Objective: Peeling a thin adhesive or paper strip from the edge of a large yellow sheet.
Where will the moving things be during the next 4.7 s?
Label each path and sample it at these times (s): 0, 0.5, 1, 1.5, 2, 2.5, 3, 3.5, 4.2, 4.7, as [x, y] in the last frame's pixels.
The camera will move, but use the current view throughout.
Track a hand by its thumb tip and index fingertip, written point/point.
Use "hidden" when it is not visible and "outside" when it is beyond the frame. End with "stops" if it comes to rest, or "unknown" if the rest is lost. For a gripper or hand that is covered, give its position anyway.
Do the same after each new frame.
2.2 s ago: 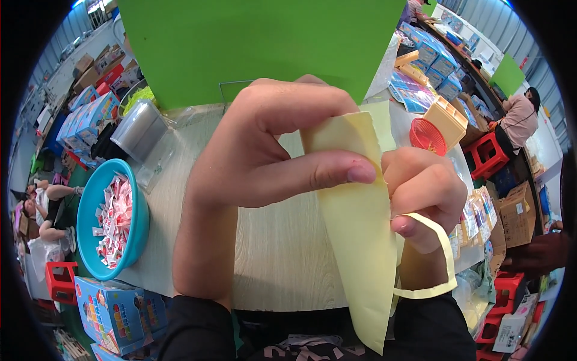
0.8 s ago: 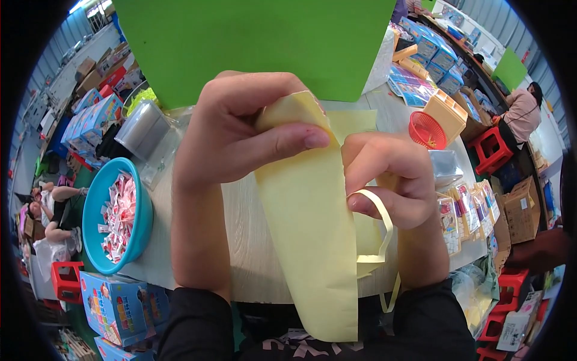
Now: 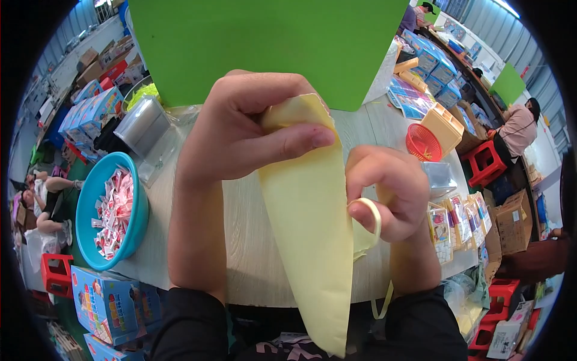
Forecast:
large yellow sheet: [311, 212] [310, 213] [308, 207] [304, 202] [300, 194] [299, 181] [286, 168] [334, 323] [337, 266] [354, 266]
thin yellow paper strip: [376, 226] [368, 224] [374, 235] [354, 238] [364, 247] [343, 243] [354, 212] [452, 316] [383, 294] [398, 304]
left hand: [325, 143]/[315, 128] [328, 146]/[314, 129] [320, 136]/[310, 122] [314, 127]/[304, 115] [307, 125]/[300, 114] [300, 113]/[292, 107] [247, 41]/[232, 46] [490, 52]/[422, 33] [394, 227]/[383, 222] [391, 235]/[406, 221]
right hand: [339, 203]/[347, 196] [345, 211]/[346, 211] [340, 217]/[346, 207] [337, 228]/[344, 214] [332, 237]/[340, 216] [336, 243]/[344, 217] [347, 230]/[345, 213] [417, 357]/[392, 308] [375, 300]/[369, 285] [399, 325]/[380, 327]

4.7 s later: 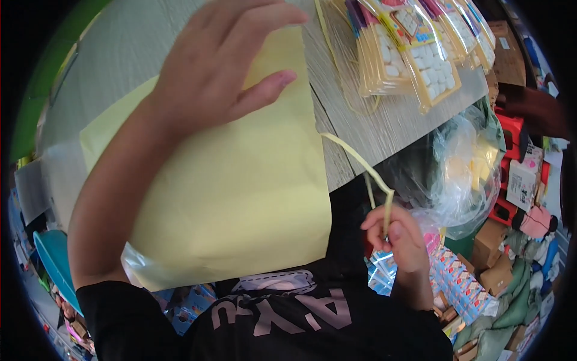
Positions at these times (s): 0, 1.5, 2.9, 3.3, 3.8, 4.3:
large yellow sheet: [225, 171] [244, 159] [224, 174] [209, 185] stops
thin yellow paper strip: [379, 180] [357, 185] [324, 167] [349, 143] [363, 153] [340, 138]
left hand: [289, 63]/[302, 19] [310, 195]/[338, 129] [301, 239]/[314, 247] [274, 208]/[314, 203] [270, 212]/[319, 196] [261, 208]/[296, 195]
right hand: [387, 227]/[362, 224] [332, 216]/[322, 201] [318, 218]/[301, 213] [366, 203]/[325, 180] [323, 230]/[306, 221] [305, 223]/[291, 226]

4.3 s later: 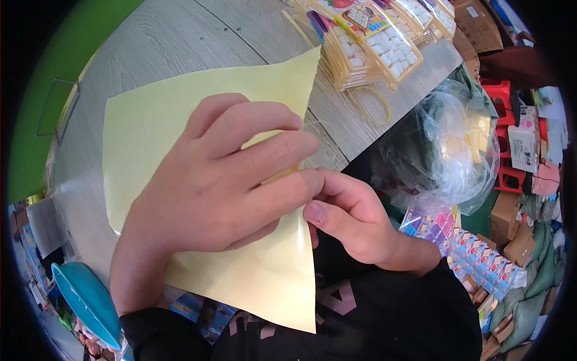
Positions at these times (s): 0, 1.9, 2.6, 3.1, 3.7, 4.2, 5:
large yellow sheet: [221, 180] [187, 202] [186, 199] [171, 188] [162, 192] [151, 193] [140, 195]
thin yellow paper strip: [323, 126] hidden [121, 90] [110, 76] [122, 70] hidden hidden
left hand: [268, 199]/[295, 180] [240, 149]/[251, 103] [242, 160]/[206, 143] [197, 127]/[170, 97] [212, 136]/[180, 118] [135, 127]/[117, 106] [139, 116]/[127, 102]
right hand: [308, 204]/[297, 211] [308, 151]/[299, 118] [293, 158]/[293, 137] [313, 146]/[317, 142] [240, 133]/[228, 117] [237, 118]/[236, 109] [188, 131]/[181, 100]

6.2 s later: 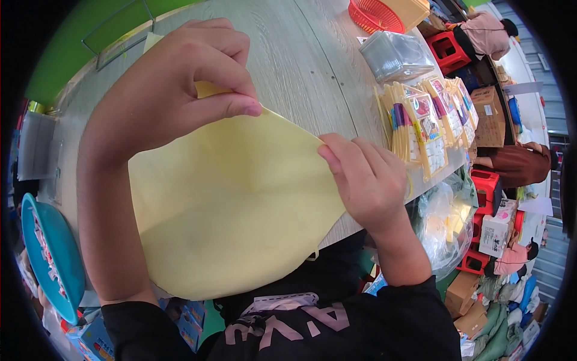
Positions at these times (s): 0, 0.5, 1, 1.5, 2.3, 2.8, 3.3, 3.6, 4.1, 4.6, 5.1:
large yellow sheet: [225, 185] [230, 187] [213, 178] [190, 174] [224, 209] [232, 231] [235, 231] [235, 228] [239, 230] [241, 233] [261, 224]
thin yellow paper strip: hidden hidden [257, 69] [251, 88] [292, 139] [295, 162] [306, 160] [306, 157] [309, 155] [299, 168] [307, 152]
left hand: [242, 119]/[234, 101] [238, 109]/[227, 96] [208, 88]/[206, 72] [224, 95]/[213, 84] [265, 157]/[260, 139] [270, 194]/[260, 164] [281, 196]/[263, 183] [286, 198]/[268, 185] [288, 201]/[272, 190] [278, 207]/[267, 194] [279, 180]/[278, 159]
right hand: [325, 150]/[331, 143] [364, 186]/[367, 180] [363, 191]/[368, 182] [265, 113]/[276, 100] [296, 159]/[293, 169] [308, 186]/[308, 188] [309, 188]/[311, 182] [317, 191]/[313, 183] [317, 193]/[314, 184] [311, 212]/[304, 197] [309, 192]/[314, 185]

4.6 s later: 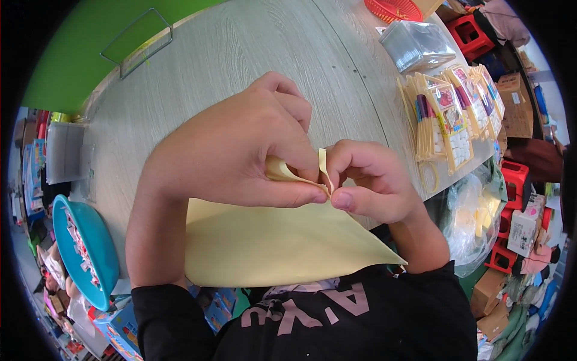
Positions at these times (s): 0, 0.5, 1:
large yellow sheet: [270, 224] [288, 216] [297, 224]
thin yellow paper strip: [323, 164] [330, 149] [338, 154]
left hand: [304, 200]/[294, 188] [306, 175]/[303, 156] [322, 191]/[310, 181]
right hand: [334, 205]/[329, 191] [333, 186]/[338, 179] [342, 188]/[346, 184]

